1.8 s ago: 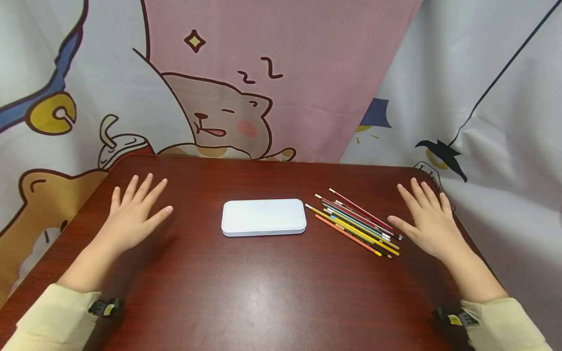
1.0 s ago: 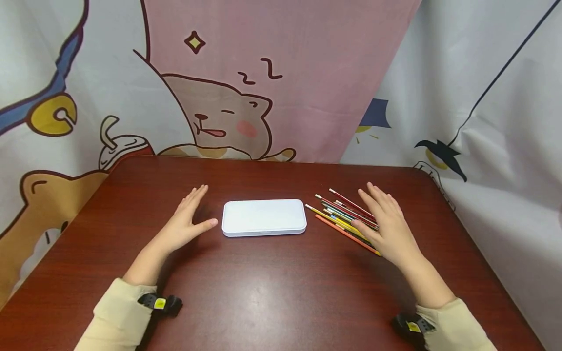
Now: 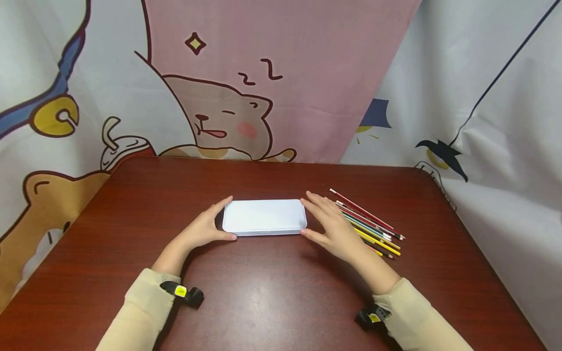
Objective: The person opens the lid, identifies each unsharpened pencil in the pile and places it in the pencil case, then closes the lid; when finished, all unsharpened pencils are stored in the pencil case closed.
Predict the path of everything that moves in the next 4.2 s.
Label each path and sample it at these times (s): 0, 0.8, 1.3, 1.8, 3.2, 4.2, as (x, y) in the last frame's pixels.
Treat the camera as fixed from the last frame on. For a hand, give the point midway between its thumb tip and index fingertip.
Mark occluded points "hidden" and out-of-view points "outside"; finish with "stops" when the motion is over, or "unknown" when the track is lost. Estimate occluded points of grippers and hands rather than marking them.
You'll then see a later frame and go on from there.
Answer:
right hand: (306, 217) (279, 224) (275, 226) stops

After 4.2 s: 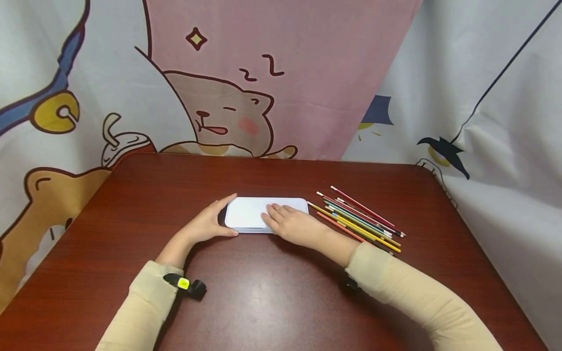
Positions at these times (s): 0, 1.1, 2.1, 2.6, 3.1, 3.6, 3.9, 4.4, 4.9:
right hand: (275, 220) (279, 217) (282, 189) (282, 177) (282, 172) (288, 168) (302, 167) (323, 187) (350, 210)

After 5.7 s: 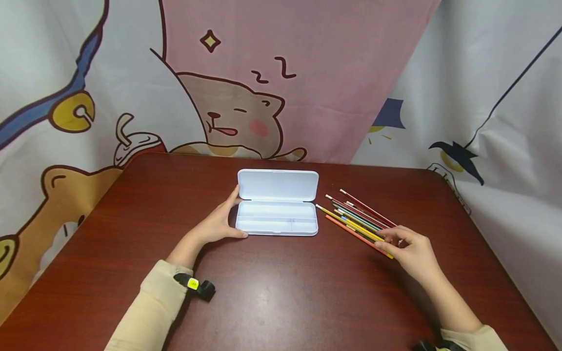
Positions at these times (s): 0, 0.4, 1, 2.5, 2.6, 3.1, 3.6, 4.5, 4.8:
orange pencil with yellow end: (359, 237) (359, 237) (360, 237) (356, 231) (352, 229) (326, 220) (305, 214) (280, 207) (277, 206)
right hand: (384, 240) (389, 250) (396, 257) (397, 250) (393, 247) (367, 231) (345, 219) (318, 209) (313, 208)

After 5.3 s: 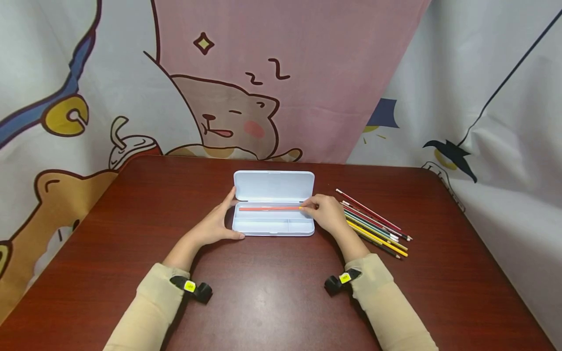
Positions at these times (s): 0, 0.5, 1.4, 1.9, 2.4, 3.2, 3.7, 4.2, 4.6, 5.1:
right hand: (307, 208) (308, 207) (337, 222) (365, 232) (383, 238) (384, 241) (384, 243) (381, 244) (384, 241) (384, 235)

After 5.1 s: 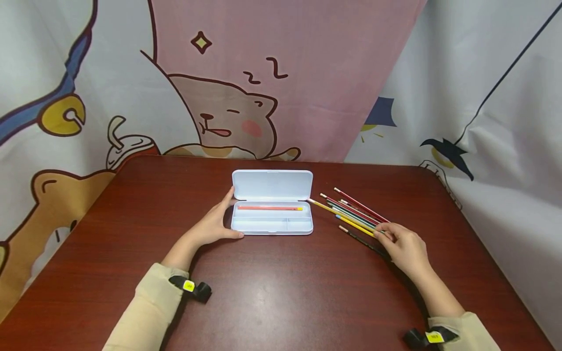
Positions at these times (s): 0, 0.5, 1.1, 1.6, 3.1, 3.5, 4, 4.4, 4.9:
yellow pencil with white eraser: (345, 216) (316, 216) (288, 210) (277, 208) (272, 214) stops
right hand: (382, 234) (354, 225) (326, 214) (315, 210) (317, 215) (336, 225) (369, 235) (389, 242) (396, 246)

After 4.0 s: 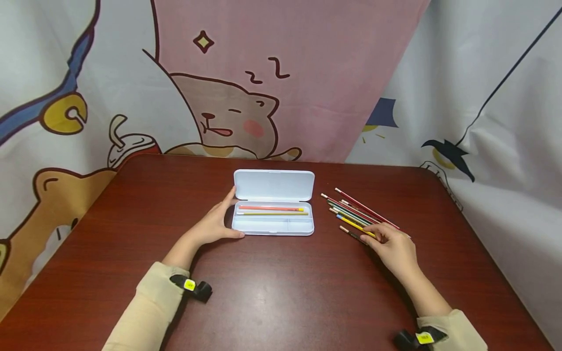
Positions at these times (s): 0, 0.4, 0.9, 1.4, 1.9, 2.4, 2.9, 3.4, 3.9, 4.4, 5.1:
yellow pencil with blue end: (371, 234) (371, 234) (371, 234) (372, 235) (368, 228) (347, 228) (316, 218) (293, 210) (277, 207) (272, 210) (273, 211)
right hand: (370, 236) (389, 243) (397, 247) (398, 249) (398, 244) (376, 240) (344, 225) (321, 215) (305, 210) (299, 211) (300, 211)

